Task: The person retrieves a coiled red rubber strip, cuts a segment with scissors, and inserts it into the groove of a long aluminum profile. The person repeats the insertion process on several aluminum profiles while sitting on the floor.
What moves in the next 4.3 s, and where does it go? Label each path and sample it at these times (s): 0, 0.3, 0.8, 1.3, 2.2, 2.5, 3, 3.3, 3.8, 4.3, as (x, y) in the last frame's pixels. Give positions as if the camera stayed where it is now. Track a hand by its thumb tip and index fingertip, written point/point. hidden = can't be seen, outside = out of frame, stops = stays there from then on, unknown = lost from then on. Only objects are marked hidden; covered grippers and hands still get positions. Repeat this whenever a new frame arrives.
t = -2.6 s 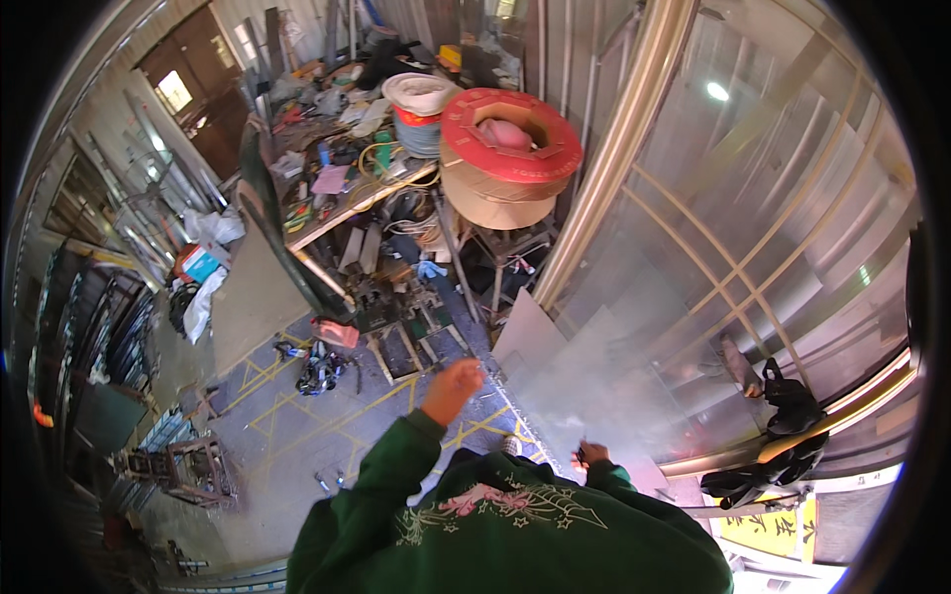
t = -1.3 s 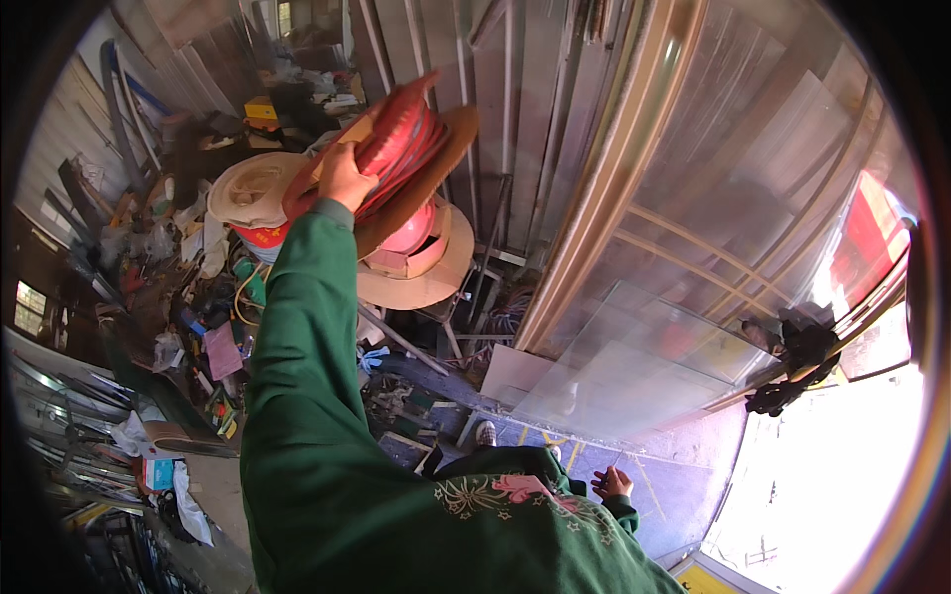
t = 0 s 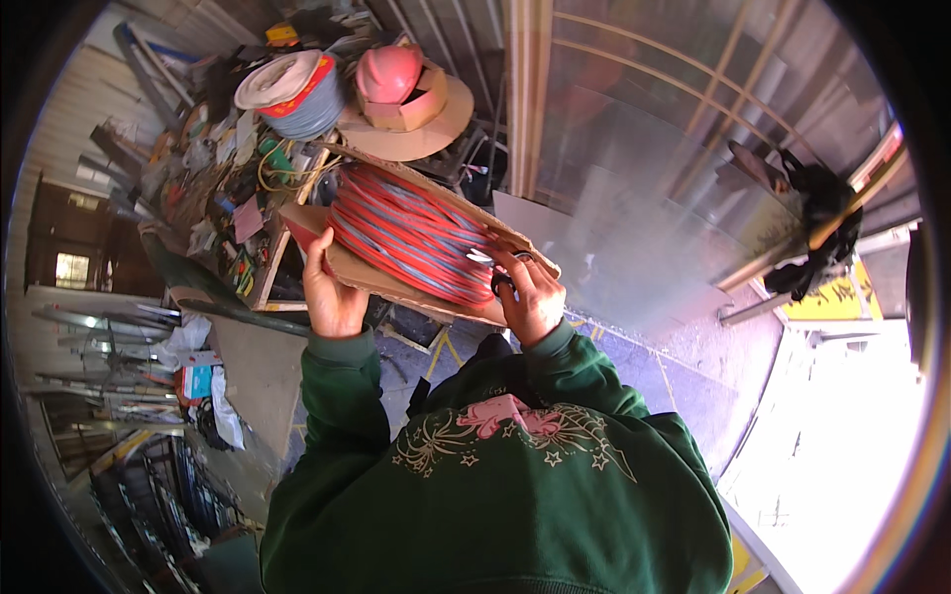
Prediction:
red cardboard spool: (416, 238) (470, 266) (586, 327) (763, 424) (770, 362) (799, 362) (818, 382) (826, 386) (844, 380) (831, 399)
red and grey rubber strip: (416, 241) (475, 278) (639, 424) (745, 480) (728, 566) (788, 542) (832, 509) (837, 494) (868, 484) (856, 502)
black-handled scissors: (504, 276) (576, 344) (684, 471) (775, 517) hidden hidden hidden hidden hidden hidden
left hand: (323, 233)/(335, 211) (375, 244)/(392, 226) (517, 285)/(537, 275) (754, 443)/(777, 409) (798, 372)/(800, 363) (829, 377)/(829, 366) (854, 394)/(852, 383) (862, 397)/(860, 389) (880, 394)/(878, 389) (866, 410)/(863, 408)
right hand: (508, 281)/(500, 253) (580, 346)/(583, 326) (684, 460)/(689, 462) (781, 511)/(779, 516) unknown

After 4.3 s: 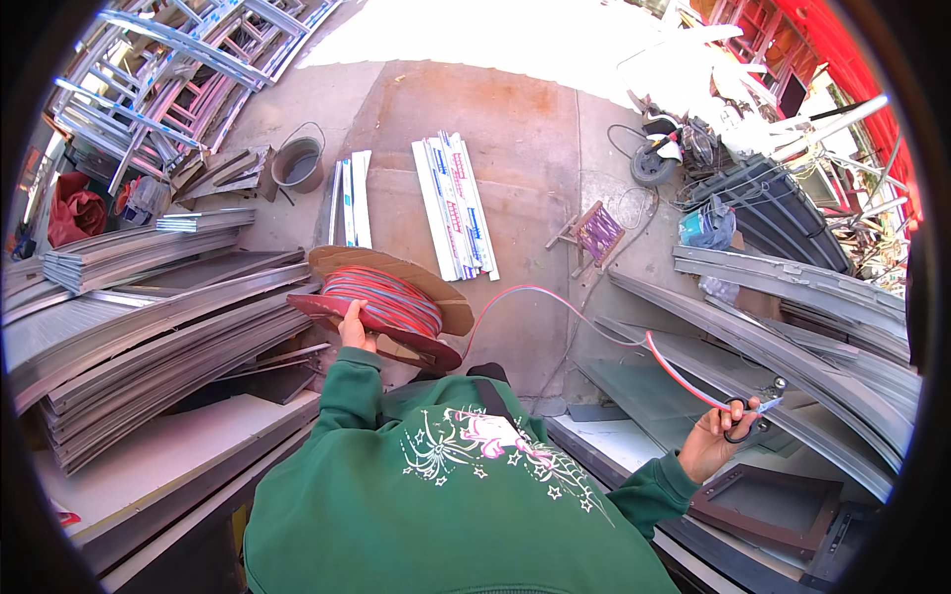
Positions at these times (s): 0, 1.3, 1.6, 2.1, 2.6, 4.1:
red cardboard spool: (382, 307) (353, 92) (354, 98) (329, 103) stops
red and grey rubber strip: (572, 310) (497, 146) (470, 139) (442, 131) (401, 67) outside
black-handled scissors: (750, 417) (719, 152) (665, 105) (701, 146) (500, 51) outside
left hand: (360, 301)/(361, 298) (350, 100)/(356, 104) (419, 173)/(423, 189) (375, 151)/(368, 174) (391, 67)/(375, 73) (329, 19)/(332, 25)
right hand: (756, 421)/(755, 402) (738, 147)/(728, 136) (684, 94)/(678, 90) (718, 132)/(714, 134) (491, 50)/(494, 50) outside

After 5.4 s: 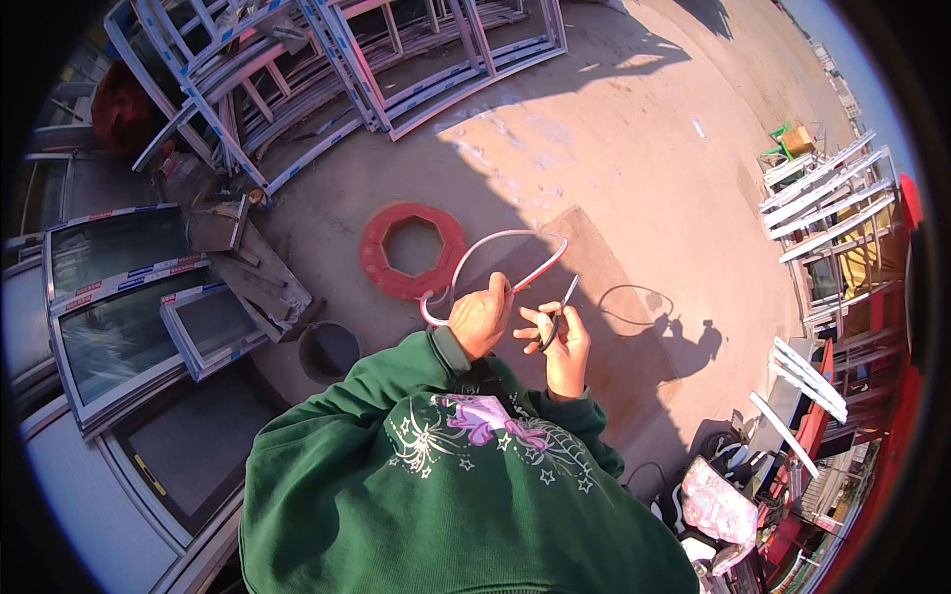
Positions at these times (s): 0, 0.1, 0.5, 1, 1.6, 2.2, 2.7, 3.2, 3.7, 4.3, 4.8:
red and grey rubber strip: (535, 272) (550, 284) (565, 297) (623, 175) (612, 131) (590, 301) (634, 304) (842, 276) (605, 269) (610, 366) (584, 385)
black-handled scissors: (556, 318) (551, 313) (661, 285) (762, 344) (638, 311) (666, 267) (807, 378) (793, 401) (651, 350) (722, 388) (678, 504)
left hand: (506, 299)/(502, 294) (512, 307)/(508, 296) (498, 316)/(493, 307) (457, 90)/(457, 108) (575, 173)/(553, 192) (546, 317)/(560, 326) (494, 252)/(490, 258) unknown
right hand: (545, 315)/(542, 309) (546, 312)/(546, 299) (648, 287)/(654, 273) (765, 345)/(769, 325) (629, 307)/(628, 296) (656, 258)/(658, 251) (817, 384)/(810, 384) (798, 403)/(802, 388) (648, 348)/(649, 341) (722, 386)/(722, 373) (691, 502)/(694, 492)

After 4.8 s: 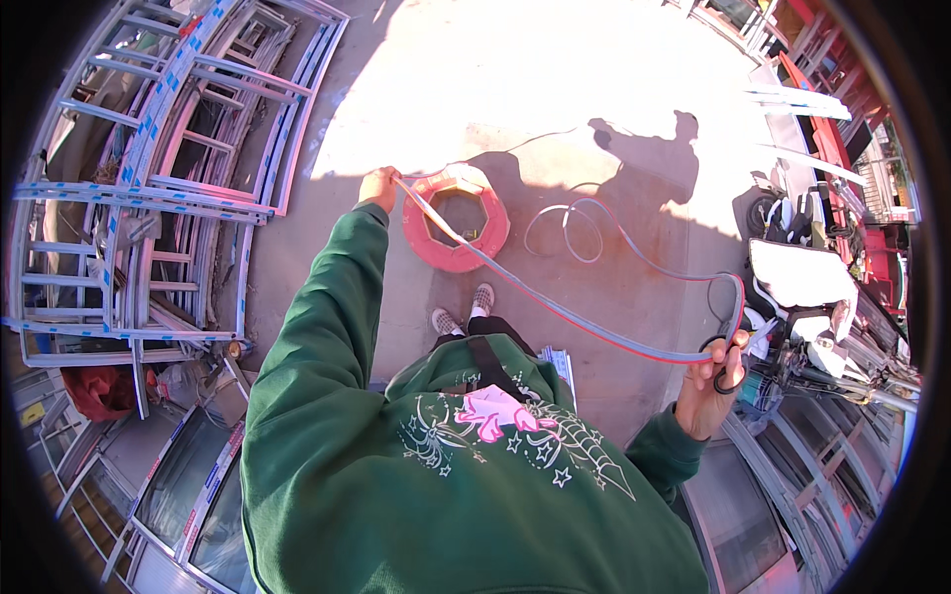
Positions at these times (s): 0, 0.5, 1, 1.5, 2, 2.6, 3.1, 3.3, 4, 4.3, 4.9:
red and grey rubber strip: (550, 303) (471, 306) (448, 294) (451, 312) (534, 405) (423, 404) (470, 404) (469, 381) (383, 271) (442, 404) (436, 480)
black-handled scissors: (728, 362) (648, 323) (617, 511) (534, 585) (526, 578) (437, 435) (519, 583) outside (420, 422) (500, 590) (448, 511)
left hand: (394, 174)/(397, 175) (343, 174)/(345, 179) (345, 148)/(347, 148) (380, 27)/(390, 30) unknown
right hand: (741, 354)/(739, 337) (643, 320)/(639, 306) (616, 521)/(633, 501) (534, 588)/(551, 580) (534, 584)/(541, 576) (435, 423)/(447, 418) (526, 586)/(536, 580) (514, 592)/(517, 589) (414, 410)/(427, 404) (493, 587)/(509, 580) (450, 511)/(451, 501)

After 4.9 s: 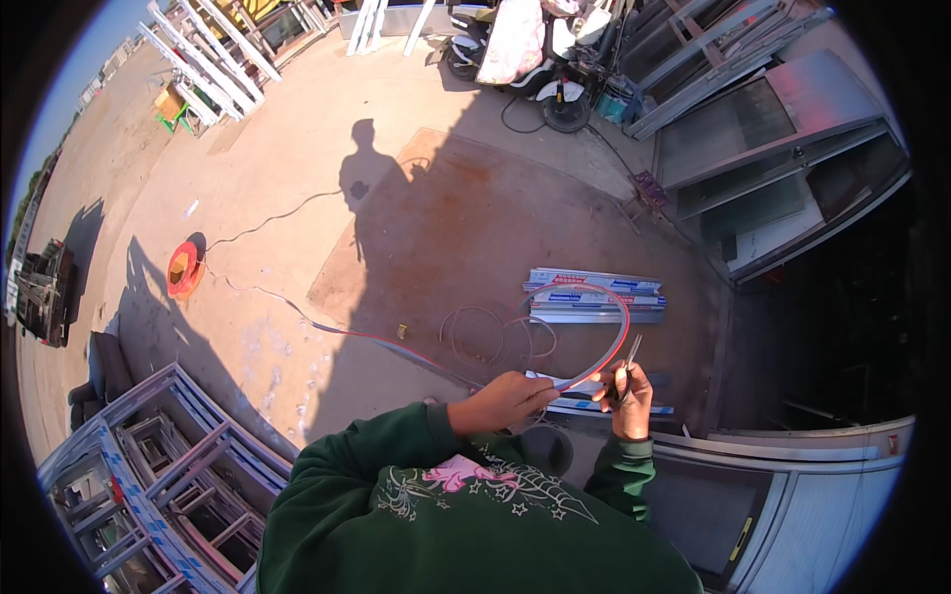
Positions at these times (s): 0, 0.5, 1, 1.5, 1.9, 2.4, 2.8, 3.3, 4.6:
red and grey rubber strip: (582, 374) (519, 385) (495, 388) (443, 382) (431, 363) (396, 291) (397, 281) (399, 304) (601, 235)
black-handled scissors: (623, 374) (688, 396) (545, 356) (590, 363) (401, 394) (533, 360) (563, 437) hidden (602, 339)
left hand: (558, 398)/(542, 403) (388, 381)/(376, 394) (385, 357)/(392, 348) (337, 382)/(334, 396) (400, 346)/(425, 372) (337, 291)/(344, 292) (305, 335)/(303, 337) (357, 384)/(358, 385) (599, 153)/(603, 164)
right hand: (622, 371)/(614, 370) (695, 387)/(693, 378) (537, 354)/(537, 341) (594, 356)/(591, 346) (387, 403)/(387, 389) (520, 356)/(521, 347) (555, 430)/(558, 431) (493, 499)/(492, 498) (595, 334)/(599, 333)

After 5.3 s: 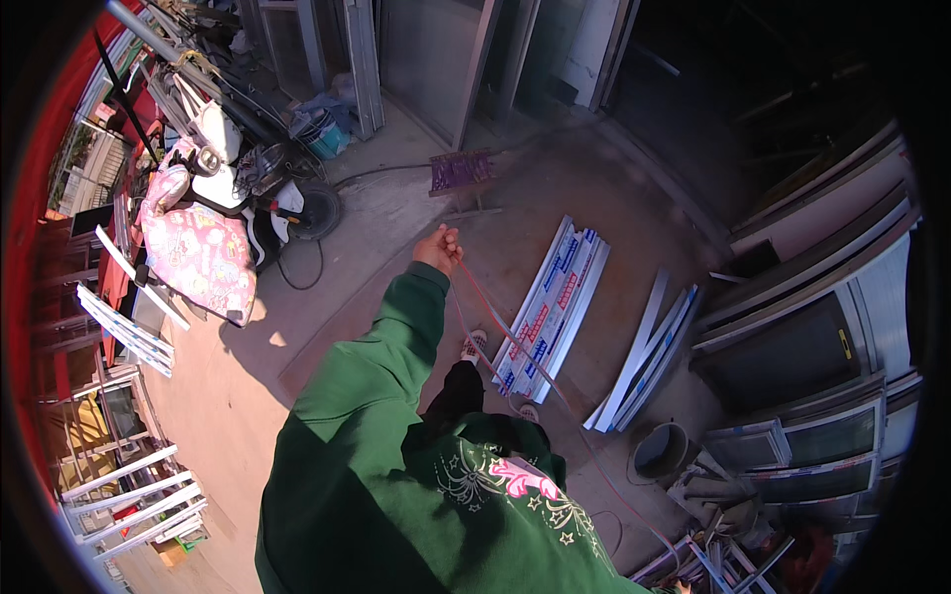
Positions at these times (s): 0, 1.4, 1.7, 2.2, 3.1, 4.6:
red and grey rubber strip: (535, 368) (533, 455) (497, 478) (506, 495) (583, 414) (555, 417)
black-handled scissors: hidden hidden hidden hidden (626, 412) (552, 473)
purple woven folding stool: (464, 178) (464, 178) (464, 178) (455, 180) (404, 427) hidden
left hand: (443, 225)/(454, 231) (488, 262)/(489, 259) (488, 204)/(490, 199) (467, 206)/(466, 206) (398, 445)/(395, 442) (520, 363)/(540, 379)
right hand: (680, 558)/(680, 559) (534, 507)/(538, 505) (493, 533)/(499, 531) (507, 571)/(515, 569) (622, 403)/(628, 405) (540, 469)/(551, 460)

